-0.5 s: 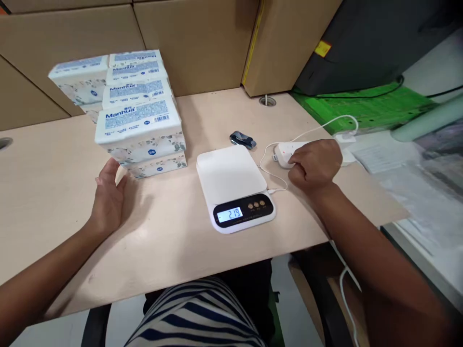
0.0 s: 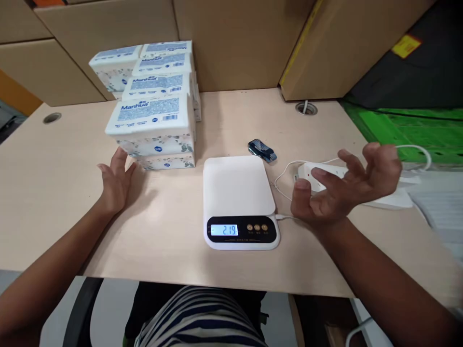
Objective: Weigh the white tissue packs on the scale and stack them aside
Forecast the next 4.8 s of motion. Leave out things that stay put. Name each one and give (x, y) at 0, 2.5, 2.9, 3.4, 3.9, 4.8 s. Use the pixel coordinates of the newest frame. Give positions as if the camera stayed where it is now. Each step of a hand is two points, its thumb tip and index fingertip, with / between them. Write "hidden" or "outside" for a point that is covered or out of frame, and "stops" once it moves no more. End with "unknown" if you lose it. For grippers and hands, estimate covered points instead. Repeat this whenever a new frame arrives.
white Manhua tissue pack: (152, 125) (237, 183) stops
left hand: (96, 165)/(132, 139) (192, 203)/(203, 163) (176, 186)/(189, 155) (178, 184)/(189, 154) (182, 182)/(189, 157) (183, 183)/(193, 160)
right hand: (295, 182)/(296, 176) (293, 167)/(293, 129) (351, 165)/(319, 122) (375, 164)/(321, 124) (385, 164)/(324, 128) (378, 162)/(311, 132)

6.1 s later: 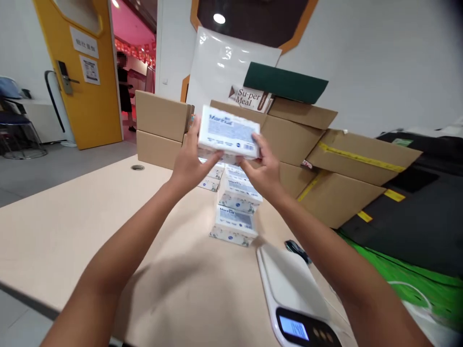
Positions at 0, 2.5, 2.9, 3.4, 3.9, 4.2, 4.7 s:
white Manhua tissue pack: (229, 134) (204, 187) stops
left hand: (224, 155)/(203, 119) (193, 192)/(189, 178) (195, 195)/(193, 178) (195, 193)/(191, 177) (204, 196)/(209, 186) (213, 196)/(216, 185) (212, 196)/(215, 185)
right hand: (235, 162)/(246, 137) (316, 254)/(332, 243) (317, 254)/(333, 244) (317, 251)/(335, 247) (322, 251)/(338, 246) (325, 251)/(341, 243) (323, 254)/(337, 244)

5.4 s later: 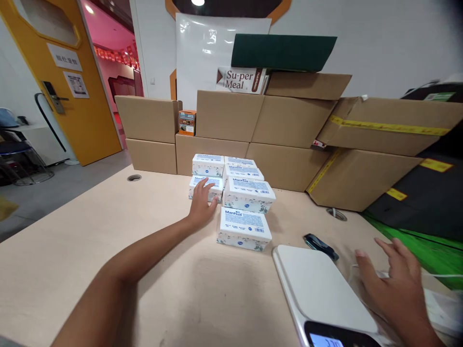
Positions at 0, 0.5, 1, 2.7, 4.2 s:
white Manhua tissue pack: (244, 229) (242, 228) (323, 265) (327, 261) (328, 260)
right hand: (359, 251)/(367, 239) (259, 237)/(253, 228) (370, 276)/(368, 253) (417, 265)/(351, 243) (461, 274)/(410, 258)

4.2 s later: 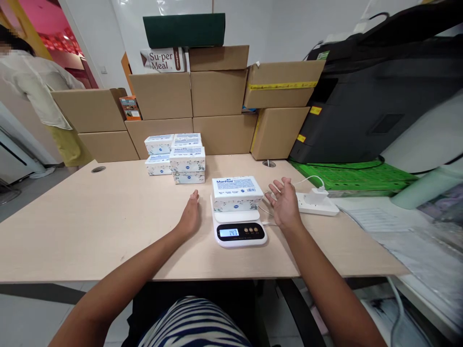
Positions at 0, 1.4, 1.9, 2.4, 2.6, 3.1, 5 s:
white Manhua tissue pack: (237, 193) (237, 193) (237, 193) (205, 189) (154, 169) (150, 155) (158, 153)
left hand: (192, 192)/(195, 190) (189, 191)/(196, 189) (199, 195)/(189, 183) (199, 237)/(170, 189) (155, 207)/(110, 173) (142, 163)/(128, 148) unknown
right hand: (288, 176)/(280, 178) (296, 177)/(277, 176) (290, 178)/(278, 177) (218, 202)/(223, 170) (165, 182)/(175, 146) (139, 154)/(144, 149) (176, 153)/(183, 142)

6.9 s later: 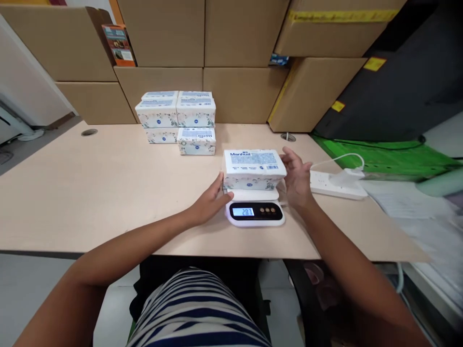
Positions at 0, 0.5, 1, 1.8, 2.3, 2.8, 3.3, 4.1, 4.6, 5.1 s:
white Manhua tissue pack: (252, 170) (253, 170) (255, 169) (256, 170) (256, 170) (256, 170) (208, 166) (151, 161) (150, 147) (156, 147)
right hand: (305, 162)/(278, 143) (279, 163)/(280, 144) (307, 152)/(286, 139) (322, 151)/(298, 146) (326, 149)/(301, 144) (340, 155)/(315, 149) unknown

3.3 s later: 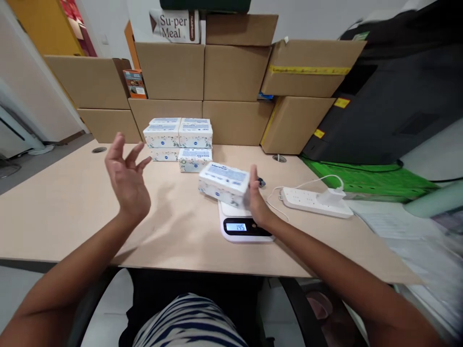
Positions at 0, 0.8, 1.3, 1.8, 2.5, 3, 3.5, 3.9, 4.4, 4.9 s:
white Manhua tissue pack: (207, 181) (156, 177) (156, 164) (161, 164) stops
white Manhua tissue pack: (195, 160) (195, 160) (195, 160) (195, 160) (195, 160) (195, 160) (195, 160) (193, 161) (194, 179) (195, 164)
left hand: (122, 160)/(125, 139) (159, 190)/(160, 174) (171, 173)/(166, 160) (162, 167)/(147, 157) (160, 172)/(141, 158) (160, 169)/(145, 155) (192, 177)/(178, 162) (190, 178)/(179, 162) (176, 166)/(173, 163) unknown

